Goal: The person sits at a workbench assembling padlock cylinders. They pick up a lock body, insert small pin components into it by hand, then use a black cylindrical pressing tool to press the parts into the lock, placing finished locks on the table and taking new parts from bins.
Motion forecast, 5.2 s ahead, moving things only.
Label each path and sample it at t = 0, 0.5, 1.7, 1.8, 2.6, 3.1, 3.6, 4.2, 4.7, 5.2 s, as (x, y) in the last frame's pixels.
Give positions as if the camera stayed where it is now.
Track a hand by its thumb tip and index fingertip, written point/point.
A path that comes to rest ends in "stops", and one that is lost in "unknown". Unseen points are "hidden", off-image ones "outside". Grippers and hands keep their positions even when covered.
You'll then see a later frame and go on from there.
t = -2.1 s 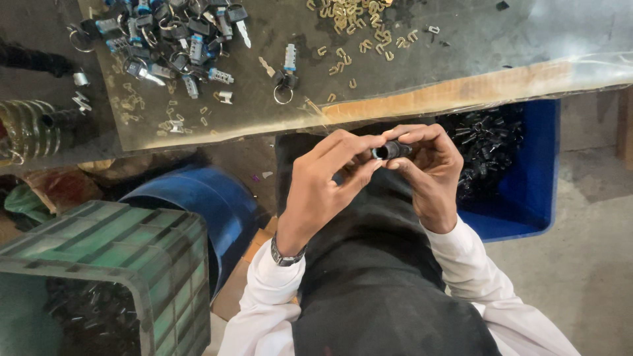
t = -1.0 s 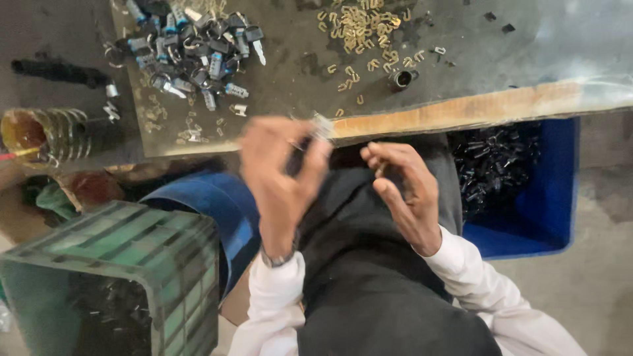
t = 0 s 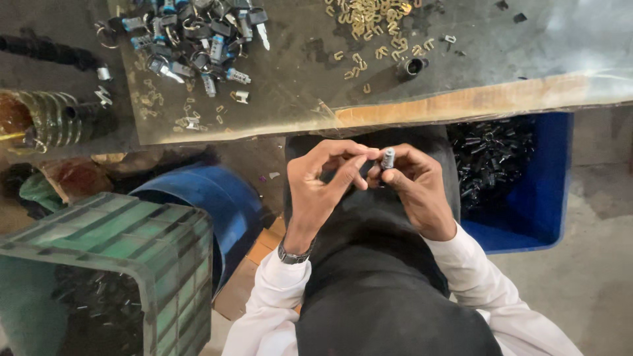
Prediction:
black cylindrical lock housing: (411, 68) (411, 68) (411, 68) (411, 68) (414, 170) (406, 181) hidden hidden hidden hidden
lock cylinder with keys: (388, 160) (390, 159) (345, 172) (341, 168) (366, 172) (382, 183) hidden hidden hidden hidden
lock cylinder with keys: (235, 75) (235, 75) (235, 75) (235, 75) (235, 75) (235, 75) (235, 75) (283, 136) (397, 172) (383, 160)
left hand: (360, 158)/(362, 150) (371, 164)/(364, 146) (347, 176)/(348, 168) (345, 170)/(346, 163) (356, 179)/(367, 182) (367, 189)/(370, 178) (302, 124)/(298, 101) (302, 136)/(279, 117) (352, 129)/(338, 106) (360, 163)/(358, 155)
right hand: (385, 171)/(381, 155) (403, 159)/(387, 153) (412, 135)/(420, 124) (419, 103)/(442, 78) (432, 158)/(426, 153) (404, 158)/(410, 166) (509, 157)/(522, 155) (366, 190)/(371, 164) (382, 174)/(372, 177) (389, 170)/(365, 172)

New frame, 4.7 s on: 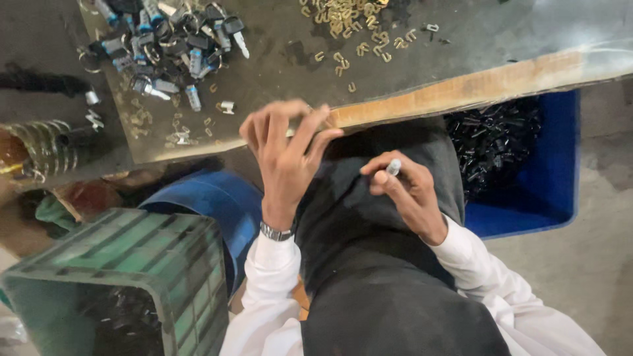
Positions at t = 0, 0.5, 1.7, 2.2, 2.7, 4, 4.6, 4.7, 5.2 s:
black cylindrical lock housing: hidden hidden hidden hidden hidden (403, 165) (419, 177) (426, 170) (437, 163)
lock cylinder with keys: (393, 168) (377, 158) (353, 182) (354, 176) (345, 162) (366, 171) (397, 184) (401, 182) (419, 169)
left hand: (341, 129)/(324, 108) (352, 164)/(348, 156) (360, 192)/(356, 180) (362, 182)/(356, 172) (347, 169)/(354, 158) (360, 177)/(368, 177) (381, 196)/(383, 190) (389, 197)/(393, 187) (410, 178)/(406, 173)
right hand: (378, 172)/(369, 174) (383, 168)/(360, 171) (432, 123)/(430, 110) unknown

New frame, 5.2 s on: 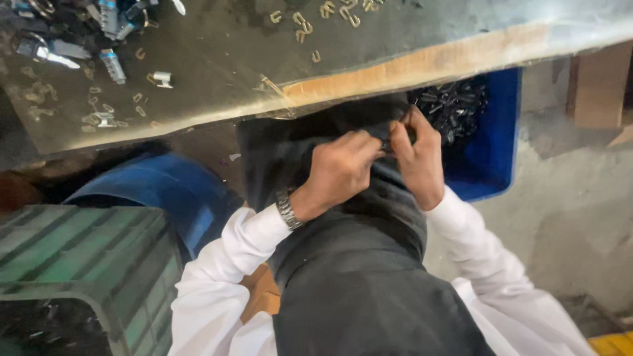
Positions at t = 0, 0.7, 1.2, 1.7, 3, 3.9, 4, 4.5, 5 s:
black cylindrical lock housing: (402, 139) (435, 153) (389, 167) (372, 169) (381, 147) (379, 144) (377, 149) (378, 158) (370, 157)
lock cylinder with keys: (385, 146) (420, 147) (367, 168) (340, 160) (243, 69) stops
small silver metal clip: hidden hidden hidden (332, 120) (332, 120) (328, 146) (328, 150) (341, 158) (350, 161)
left hand: (375, 156)/(373, 151) (404, 166)/(406, 136) (353, 170)/(351, 165) (322, 163)/(329, 164) (235, 95)/(222, 90) (338, 146)/(331, 135) (339, 157)/(336, 140) (337, 157)/(343, 151) (347, 171)/(343, 150)
right hand: (395, 122)/(396, 127) (446, 129)/(435, 142) (397, 140)/(391, 156) (376, 146)/(370, 157) (387, 126)/(382, 136) (389, 127)/(383, 133) (388, 132)/(381, 136) (397, 148)/(383, 146) (388, 150)/(376, 143)

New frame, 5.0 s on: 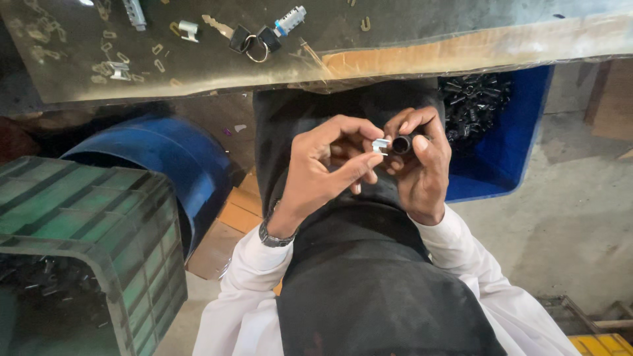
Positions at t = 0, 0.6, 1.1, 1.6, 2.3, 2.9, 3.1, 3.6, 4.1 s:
black cylindrical lock housing: (402, 144) (398, 147) (393, 144) (397, 138) (385, 141) (383, 141) (374, 146) (383, 139) (388, 148)
lock cylinder with keys: (279, 30) (279, 30) (279, 30) (279, 30) (282, 26) (290, 73) (314, 119) (358, 129) (358, 132)
left hand: (376, 157)/(375, 133) (386, 160)/(387, 136) (387, 160)/(384, 134) (341, 125)/(334, 100) (279, 45)/(272, 26) (272, 88)/(267, 75) (295, 127)/(299, 118) (334, 136)/(348, 135) (343, 146)/(363, 163)
right hand: (424, 138)/(409, 130) (416, 140)/(405, 131) (410, 137)/(400, 128) (413, 127)/(399, 126) (401, 116)/(386, 127) (391, 109)/(381, 121) (375, 119)/(353, 103) (370, 123)/(358, 114) (398, 112)/(373, 119)

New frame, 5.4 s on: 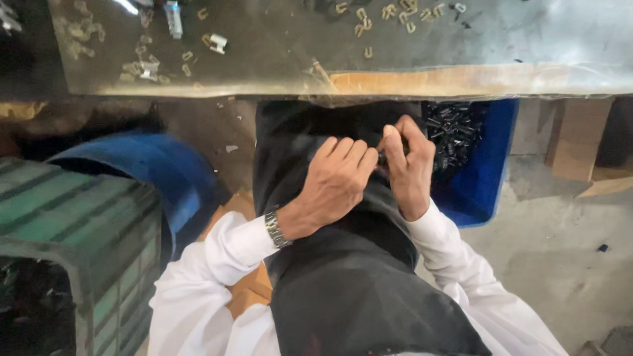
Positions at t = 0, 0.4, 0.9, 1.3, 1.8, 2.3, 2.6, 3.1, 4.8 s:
black cylindrical lock housing: (396, 152) (470, 151) hidden hidden hidden hidden hidden hidden hidden
lock cylinder with keys: hidden hidden hidden (391, 124) (419, 156) (385, 135) (392, 135) (384, 142) (352, 138)
left hand: (367, 168)/(365, 166) (373, 145)/(377, 116) outside (375, 147)/(383, 133) (364, 104)/(365, 65) (362, 133)/(364, 122) (371, 136)/(371, 122) (376, 142)/(378, 133) (361, 145)/(368, 126)
right hand: (388, 130)/(392, 146) (476, 140)/(474, 144) (386, 157)/(386, 146) (391, 128)/(363, 117) (431, 164)/(424, 143) (409, 129)/(382, 135) (407, 137)/(386, 133) (395, 147)/(384, 142) outside

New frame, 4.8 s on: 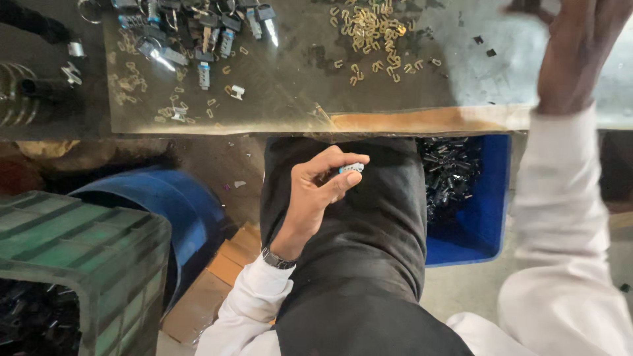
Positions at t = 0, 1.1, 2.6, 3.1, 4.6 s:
black cylindrical lock housing: (526, 8) (396, 183) hidden hidden hidden
lock cylinder with keys: (350, 170) (372, 179) hidden hidden hidden
lock cylinder with keys: hidden hidden (247, 30) (357, 179) (359, 168)
left hand: (358, 176)/(364, 160) (364, 185)/(364, 183) (254, 45)/(246, 42) (366, 122)/(356, 66) (344, 166)/(343, 162)
right hand: outside (415, 165)/(411, 169) (361, 191)/(372, 161) (356, 185)/(338, 184) (364, 178)/(359, 175)

